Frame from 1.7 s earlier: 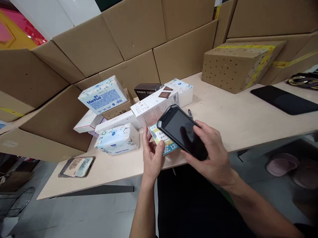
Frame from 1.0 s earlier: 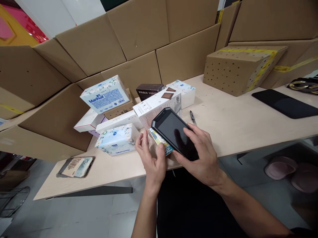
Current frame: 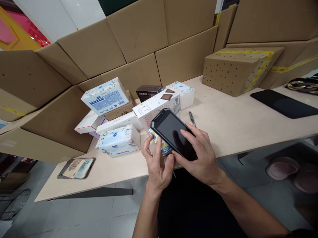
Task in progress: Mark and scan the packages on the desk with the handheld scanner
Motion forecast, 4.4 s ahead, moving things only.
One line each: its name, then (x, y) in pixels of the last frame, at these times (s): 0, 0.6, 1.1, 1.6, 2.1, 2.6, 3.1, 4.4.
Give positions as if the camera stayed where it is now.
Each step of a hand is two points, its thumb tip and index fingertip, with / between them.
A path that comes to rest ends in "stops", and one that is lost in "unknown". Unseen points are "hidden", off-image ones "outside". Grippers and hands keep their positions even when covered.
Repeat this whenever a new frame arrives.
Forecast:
black handheld scanner: (174, 135) (175, 134) (179, 132) (218, 120) (223, 124) (226, 124) stops
small orange and teal carton: (161, 143) (161, 143) (162, 141) (167, 138) (167, 138) (172, 135) (178, 135) (180, 82)
left hand: (170, 155)/(160, 138) (171, 156)/(159, 138) (170, 151)/(146, 132) (174, 149)/(154, 130) (170, 148)/(157, 131) (156, 151)/(158, 137) (152, 148)/(155, 136) (165, 147)/(166, 141)
right hand: (175, 149)/(181, 131) (175, 149)/(182, 129) (178, 147)/(186, 126) (212, 132)/(223, 113) (213, 129)/(220, 116) (166, 154)/(173, 131) (178, 147)/(181, 128) (257, 51)/(259, 72)

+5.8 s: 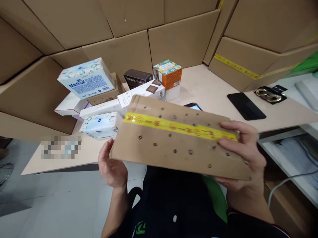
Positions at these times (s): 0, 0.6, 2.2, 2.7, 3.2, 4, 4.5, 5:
dotted cardboard box with yellow tape: (181, 138) (153, 137) (145, 143) (146, 140) (151, 141) (148, 128) (148, 128) (153, 125)
black pen: (173, 105) (173, 105) (173, 105) (173, 105) (173, 105) hidden hidden (219, 89)
left hand: (105, 160)/(109, 145) (105, 168)/(114, 147) (125, 182)/(112, 165) (120, 177)/(118, 161) (127, 176)/(115, 174) (134, 168)/(130, 182) (147, 164)/(155, 160) (164, 138)/(164, 130)

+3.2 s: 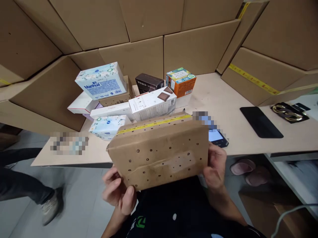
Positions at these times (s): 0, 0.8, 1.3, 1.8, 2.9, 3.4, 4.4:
dotted cardboard box with yellow tape: (160, 151) (158, 138) (158, 138) (163, 135) (158, 133) (160, 133) (158, 131)
black pen: (184, 110) hidden hidden (244, 113) (208, 116) (260, 120) (196, 141)
left hand: (132, 183)/(121, 180) (140, 177)/(137, 192) (155, 175)/(165, 174) (174, 150)/(175, 142) (173, 148)/(174, 140) (171, 146)/(173, 138) (170, 142)/(171, 133)

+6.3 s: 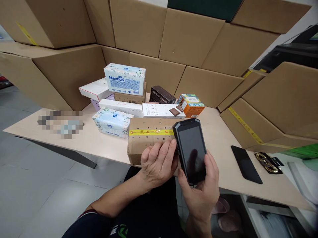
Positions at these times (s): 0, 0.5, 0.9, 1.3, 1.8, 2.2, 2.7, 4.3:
black handheld scanner: (192, 151) (191, 150) (192, 150) (192, 150) (194, 151) (226, 157) (213, 159) (212, 160)
dotted cardboard box with yellow tape: (157, 139) (157, 138) (157, 138) (157, 139) (158, 139) (163, 139) (164, 139) hidden
left hand: (175, 154)/(174, 141) (174, 153)/(174, 141) (174, 153)/(175, 141) (174, 153)/(174, 141) (175, 153)/(175, 142) (176, 153)/(176, 142) (176, 153)/(177, 145) (167, 152)/(171, 146)
right hand: (179, 167)/(207, 155) (179, 166)/(208, 153) (179, 166)/(208, 153) (179, 166)/(206, 153) (182, 169)/(211, 156) (210, 163)/(241, 159) (202, 163)/(222, 157) unknown

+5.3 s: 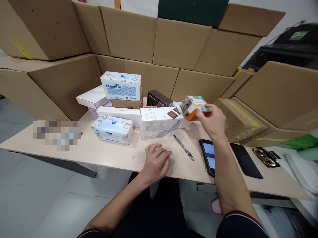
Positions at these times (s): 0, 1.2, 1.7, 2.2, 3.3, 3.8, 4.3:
small orange and teal carton: (195, 108) (176, 155) (173, 153) (172, 156) (177, 144) (178, 148) (179, 147)
left hand: (167, 156)/(172, 153) (161, 155)/(161, 138) (164, 155)/(156, 137) (162, 155)/(155, 142) (162, 155)/(159, 141) (161, 154)/(159, 141) (171, 160)/(165, 140)
right hand: (198, 111)/(204, 106) (179, 164)/(187, 140) (181, 161)/(182, 142) (183, 162)/(182, 149) (186, 153)/(186, 143) (184, 156)/(185, 141) (183, 156)/(184, 143)

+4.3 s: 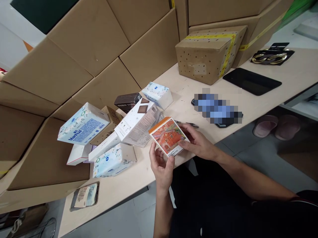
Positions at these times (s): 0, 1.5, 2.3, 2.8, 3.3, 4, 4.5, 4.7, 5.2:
black pen: (190, 124) (199, 113) (207, 141) (203, 144) (202, 142) (189, 128) (185, 128) stops
left hand: (172, 155)/(155, 140) (167, 153)/(154, 140) (167, 152)/(154, 140) (168, 153)/(155, 140) (167, 152)/(154, 140) (166, 152)/(153, 140) (165, 151)/(152, 140) stops
right hand: (179, 143)/(173, 128) (202, 115)/(196, 111) (179, 144)/(178, 140) (177, 141)/(176, 142) (175, 141)/(176, 143) (191, 123)/(180, 118) (199, 119)/(208, 98) (206, 120)/(220, 97) (206, 122)/(220, 98)

